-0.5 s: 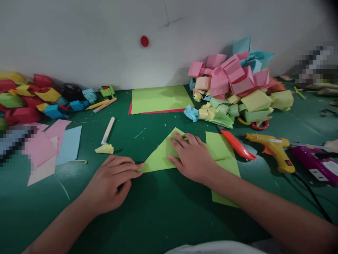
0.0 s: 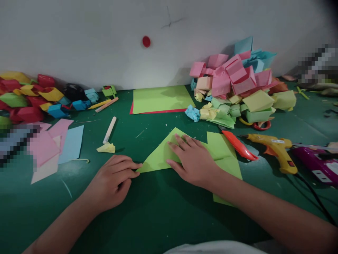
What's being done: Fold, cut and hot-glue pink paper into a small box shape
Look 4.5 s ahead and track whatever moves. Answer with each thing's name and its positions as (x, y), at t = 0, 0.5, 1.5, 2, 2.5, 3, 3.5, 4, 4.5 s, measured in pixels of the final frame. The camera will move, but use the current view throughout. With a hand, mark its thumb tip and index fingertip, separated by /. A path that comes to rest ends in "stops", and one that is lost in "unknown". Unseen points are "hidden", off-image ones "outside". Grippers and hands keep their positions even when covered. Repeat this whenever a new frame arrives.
light green creased square paper: (177, 152) (177, 152) (177, 152) (176, 151) (178, 151) (178, 151) (175, 149) (178, 152) (179, 158)
left hand: (129, 173)/(139, 178) (133, 175)/(142, 177) (137, 177)/(149, 175) (136, 178)/(149, 174) (132, 178)/(150, 172) (138, 176)/(149, 171) (144, 166)/(144, 160) (143, 167)/(148, 163) (140, 171)/(148, 165)
right hand: (168, 160)/(169, 143) (168, 160)/(169, 143) (161, 192)/(150, 168) (176, 179)/(164, 171) (225, 166)/(214, 163) (235, 162)/(227, 157) (210, 157)/(204, 146) (215, 154)/(213, 159) (215, 159)/(205, 142)

